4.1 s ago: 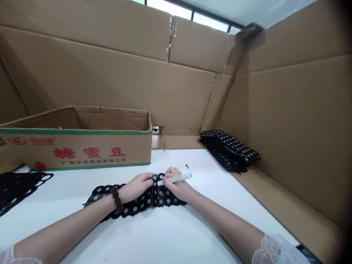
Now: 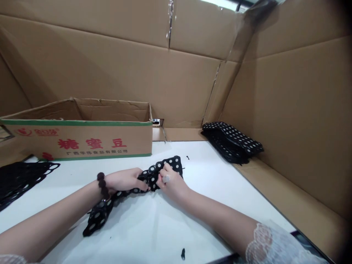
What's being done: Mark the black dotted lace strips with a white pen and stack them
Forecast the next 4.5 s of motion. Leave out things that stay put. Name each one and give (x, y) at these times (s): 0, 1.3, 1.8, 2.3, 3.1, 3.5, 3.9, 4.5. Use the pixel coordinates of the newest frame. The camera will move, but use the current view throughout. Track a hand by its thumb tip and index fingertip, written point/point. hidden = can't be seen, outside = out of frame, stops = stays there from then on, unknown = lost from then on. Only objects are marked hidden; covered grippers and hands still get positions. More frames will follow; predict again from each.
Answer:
black dotted lace strip: (134, 188) (138, 197) (129, 190) (133, 193) (128, 193) stops
white pen: (166, 178) (181, 164) (181, 163) (179, 167) (168, 183) (178, 169) (176, 167) (174, 170)
left hand: (151, 188)/(144, 189) (152, 186)/(155, 185) (127, 181)/(124, 175) (157, 173)/(155, 177) (155, 173)/(153, 179) (155, 171)/(152, 176) (156, 173)/(154, 177) (157, 176)/(156, 180)
right hand: (160, 176)/(162, 182) (169, 166)/(174, 174) (171, 162)/(167, 171) (167, 164)/(171, 173) (159, 170)/(162, 172) (166, 165)/(167, 171) (164, 170)/(169, 178) (162, 170)/(167, 178)

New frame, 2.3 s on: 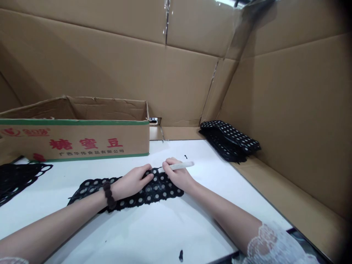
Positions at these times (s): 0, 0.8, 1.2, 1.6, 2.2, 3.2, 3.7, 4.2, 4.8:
black dotted lace strip: (130, 194) (125, 194) (127, 193) (127, 194) (126, 195) (125, 191) (121, 195) (119, 196) (117, 199)
white pen: (177, 166) (166, 183) (176, 168) (174, 167) (172, 169) (173, 167) (171, 172) (170, 175) (170, 170)
left hand: (155, 173)/(153, 177) (152, 173)/(150, 179) (152, 171)/(149, 176) (153, 173)/(151, 177) (154, 176)/(153, 180) (152, 172)/(152, 174) (152, 183)/(150, 183) (153, 180)/(153, 181) (152, 180)/(154, 179)
right hand: (164, 163)/(169, 173) (157, 169)/(159, 171) (163, 164)/(165, 170) (162, 169)/(166, 178) (159, 170)/(165, 177) (161, 171)/(163, 180) (158, 174)/(161, 182) (156, 175)/(159, 181) (159, 171)/(162, 178)

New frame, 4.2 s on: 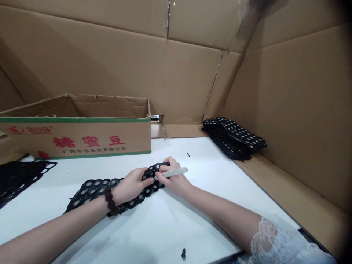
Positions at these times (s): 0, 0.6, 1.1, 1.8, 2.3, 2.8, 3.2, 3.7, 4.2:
black dotted lace strip: (121, 194) (119, 197) (117, 191) (115, 191) (116, 191) (116, 191) (116, 190) (117, 187) (115, 190)
white pen: (172, 173) (172, 168) (177, 162) (172, 161) (170, 164) (169, 165) (168, 165) (167, 162) (163, 164)
left hand: (154, 178)/(155, 179) (154, 178)/(156, 177) (160, 194)/(153, 185) (149, 187)/(150, 191) (156, 188)/(149, 193) (154, 186)/(150, 192) (156, 188)/(151, 193) (158, 185)/(154, 188) (152, 180)/(151, 186)
right hand: (157, 173)/(161, 179) (161, 169)/(164, 176) (164, 165)/(165, 167) (161, 166)/(165, 167) (165, 169)/(165, 167) (165, 172)/(166, 170) (164, 173)/(166, 171) (162, 170)/(164, 167) (161, 173)/(160, 169)

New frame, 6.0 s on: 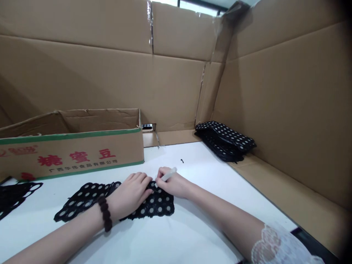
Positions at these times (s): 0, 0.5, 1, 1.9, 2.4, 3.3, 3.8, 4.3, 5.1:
black dotted lace strip: (115, 201) (114, 201) (113, 200) (114, 201) (112, 200) (112, 202) (111, 202) (107, 205) (109, 203)
white pen: (167, 176) (168, 175) (171, 171) (171, 178) (164, 189) (170, 174) (169, 182) (163, 178) (166, 178)
left hand: (150, 187)/(149, 187) (152, 181)/(151, 185) (149, 177)/(150, 183) (148, 180)/(145, 186) (148, 178)/(144, 184) (150, 185)/(151, 184) (149, 185)/(150, 186) (146, 181)/(146, 182) (150, 190)/(149, 184)
right hand: (158, 179)/(160, 181) (157, 177)/(164, 185) (159, 170)/(162, 182) (155, 176)/(163, 184) (154, 178)/(156, 180) (158, 176)/(163, 185) (154, 181)/(162, 187) (152, 174)/(155, 178) (155, 181)/(164, 185)

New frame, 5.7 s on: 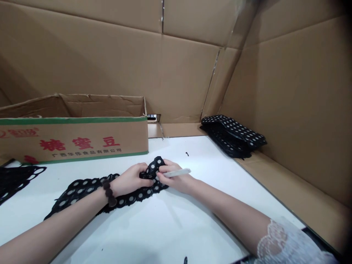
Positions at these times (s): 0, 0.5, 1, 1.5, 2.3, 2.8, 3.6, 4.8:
white pen: (174, 173) (168, 175) (174, 168) (174, 171) (174, 168) (166, 169) (171, 179) (175, 167)
left hand: (154, 181)/(154, 179) (153, 177)/(152, 178) (150, 174)/(149, 173) (151, 180)/(146, 181) (152, 177)/(150, 179) (153, 173)/(152, 175) (152, 181)/(147, 185) (154, 181)/(147, 172)
right hand: (159, 175)/(168, 180) (157, 170)/(160, 175) (161, 172)/(169, 179) (158, 172)/(168, 179) (157, 169)/(165, 178) (157, 165)/(159, 171) (155, 172)/(162, 180) (162, 169)/(169, 178)

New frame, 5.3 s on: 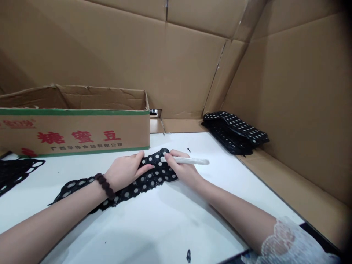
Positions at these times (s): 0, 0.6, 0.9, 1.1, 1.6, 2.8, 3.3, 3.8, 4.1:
black dotted lace strip: (114, 188) (115, 180) (115, 181) (115, 181) (114, 182) (114, 182) (114, 181) (114, 181) (111, 183)
white pen: (185, 160) (183, 162) (184, 165) (184, 166) (180, 170) (181, 162) (183, 163) (171, 175) (171, 172)
left hand: (152, 165)/(144, 162) (153, 170)/(149, 166) (156, 170)/(153, 173) (156, 167)/(152, 172) (156, 168)/(156, 173) (155, 167)/(154, 172) (155, 167)/(154, 172) (155, 166)/(156, 170) (154, 163)/(154, 169)
right hand: (168, 155)/(175, 166) (166, 159)/(172, 169) (165, 159)/(168, 169) (165, 159)/(166, 169) (162, 164)/(166, 173) (166, 159)/(170, 170) (165, 159)/(168, 171) (157, 163)/(160, 169) (159, 159)/(161, 165)

